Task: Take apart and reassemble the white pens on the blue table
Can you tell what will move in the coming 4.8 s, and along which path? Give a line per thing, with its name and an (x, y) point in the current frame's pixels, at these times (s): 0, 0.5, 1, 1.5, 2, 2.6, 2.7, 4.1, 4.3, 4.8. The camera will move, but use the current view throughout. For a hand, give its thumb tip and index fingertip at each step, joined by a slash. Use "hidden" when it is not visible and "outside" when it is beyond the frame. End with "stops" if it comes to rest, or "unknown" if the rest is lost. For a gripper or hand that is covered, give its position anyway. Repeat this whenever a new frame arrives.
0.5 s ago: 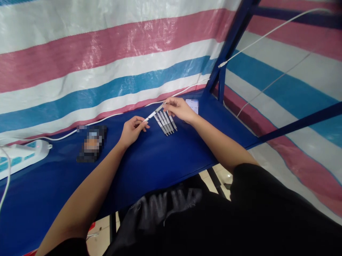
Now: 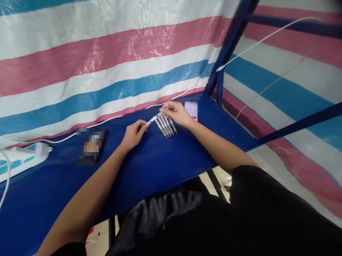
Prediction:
white pen with grey grip: (155, 118) (151, 118) (151, 118) (153, 118) (152, 116) (150, 120) (152, 119) (147, 120) (149, 122) (151, 125)
left hand: (150, 124)/(148, 126) (147, 122)/(146, 124) (148, 122)/(146, 124) (147, 123)/(145, 127) (144, 121)/(143, 124) (144, 122)/(143, 124) (144, 122)/(143, 124) (149, 111)/(140, 106) (150, 112)/(141, 109) (153, 114)/(145, 111)
right hand: (158, 109)/(163, 111) (166, 98)/(171, 94) (165, 99)/(168, 97) (157, 110)/(162, 110) (157, 120)/(166, 122) (158, 110)/(165, 120) (158, 113)/(163, 118) (167, 108)/(170, 114) (166, 113)/(169, 116) (167, 113)/(168, 115)

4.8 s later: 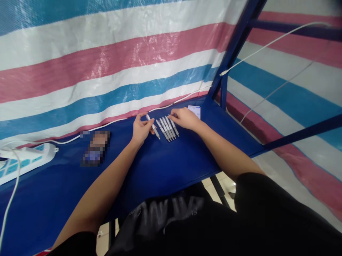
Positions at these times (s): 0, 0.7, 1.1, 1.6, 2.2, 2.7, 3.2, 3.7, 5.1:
white pen with grey grip: (153, 127) (157, 131) (156, 131) (154, 133) (152, 134) (153, 133) (153, 134) (156, 131) (152, 129)
white pen with grey grip: (174, 127) (174, 127) (170, 127) (170, 128) (170, 127) (170, 128) (170, 130) (168, 129) (167, 119)
left hand: (156, 117)/(148, 113) (161, 121)/(154, 116) (158, 121)/(152, 116) (155, 125)/(153, 120) (152, 124)/(151, 121) (153, 123)/(151, 119) (152, 124)/(150, 120) (156, 125)/(152, 118) (169, 137)/(168, 132)
right hand: (169, 116)/(171, 118) (168, 119)/(171, 122) (174, 123)/(169, 117) (174, 126)/(169, 120) (172, 128)/(168, 120) (172, 129)/(171, 128) (173, 130)/(171, 128) (169, 129)/(168, 126) (167, 122)/(168, 116)

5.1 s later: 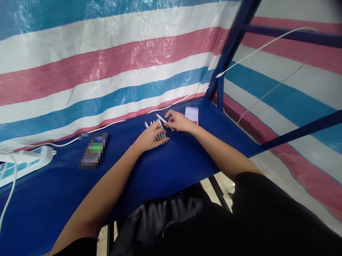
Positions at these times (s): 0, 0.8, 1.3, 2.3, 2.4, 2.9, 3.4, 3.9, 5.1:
white pen with grey grip: (165, 122) (163, 118) (165, 115) (160, 118) (159, 119) (161, 126) (156, 121) (156, 121) (158, 115)
left hand: (168, 139)/(167, 134) (163, 131)/(165, 129) (158, 126)/(159, 125) (150, 121)/(149, 117) (150, 119)/(145, 109) (152, 122)/(149, 129) (146, 116)/(146, 126) (145, 115)/(145, 125) (151, 121)/(150, 124)
right hand: (165, 125)/(166, 119) (161, 120)/(170, 126) (166, 117)/(168, 121) (159, 125)/(166, 126) (160, 123)/(165, 128) (160, 127)/(168, 133) (160, 124)/(163, 123) (161, 122)/(165, 122) (166, 107)/(170, 105)

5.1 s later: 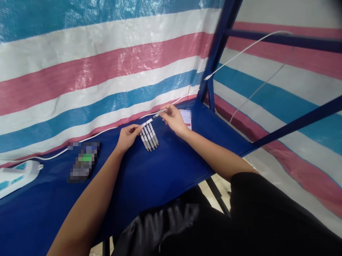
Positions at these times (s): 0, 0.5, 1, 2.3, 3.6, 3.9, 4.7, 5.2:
white pen with grey grip: (150, 120) (147, 122) (146, 122) (147, 123) (136, 122) (156, 129) (161, 128) (160, 126)
left hand: (144, 127)/(142, 129) (142, 125)/(142, 126) (142, 125)/(142, 126) (139, 123)/(138, 129) (128, 113)/(129, 119) (152, 120)/(152, 129) (158, 137)/(156, 128) (158, 137)/(153, 126)
right hand: (158, 112)/(161, 109) (164, 107)/(167, 104) (166, 105)/(169, 103) (153, 124)/(157, 121) (145, 123)/(155, 136) (148, 130)/(145, 122) (154, 121)/(150, 117) (153, 120)/(152, 113)

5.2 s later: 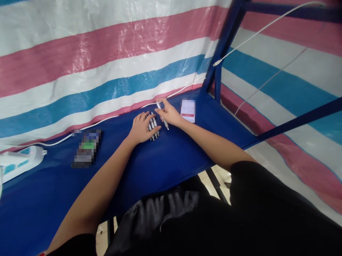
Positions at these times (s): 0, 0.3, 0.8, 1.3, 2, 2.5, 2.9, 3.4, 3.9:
left hand: (160, 127)/(154, 116) (158, 127)/(155, 116) (157, 127)/(155, 116) (158, 125)/(157, 117) (119, 119)/(107, 120) (119, 117)/(118, 116) (149, 126)/(147, 124) (125, 122)/(112, 119) (144, 125)/(142, 120)
right hand: (155, 110)/(155, 102) (156, 108)/(156, 103) (157, 107)/(156, 102) (155, 109)/(155, 104) (155, 110)/(158, 107) (152, 112)/(155, 108) stops

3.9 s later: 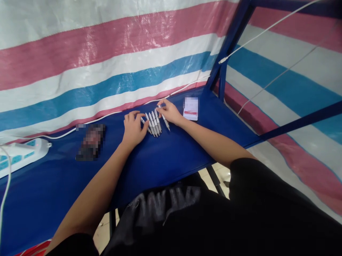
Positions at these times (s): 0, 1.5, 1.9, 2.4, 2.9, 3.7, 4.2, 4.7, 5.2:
white pen with grey grip: (158, 122) (158, 122) (158, 122) (158, 122) (158, 122) (158, 122) (158, 113) (140, 116) (145, 117)
left hand: (147, 121)/(145, 116) (127, 113)/(120, 111) (157, 125)/(156, 120) (158, 125)/(155, 120) (159, 127)/(158, 120) (159, 127)/(160, 122) (159, 110)/(157, 102) (140, 110)/(137, 108) (133, 109)/(137, 119)
right hand: (156, 108)/(158, 106) (156, 111)/(157, 106) (157, 109)/(159, 105) (157, 110)/(159, 106) (157, 110)/(159, 106) (159, 111)/(158, 105) (162, 107)/(160, 105) (144, 122)/(152, 130) (150, 121)/(155, 122)

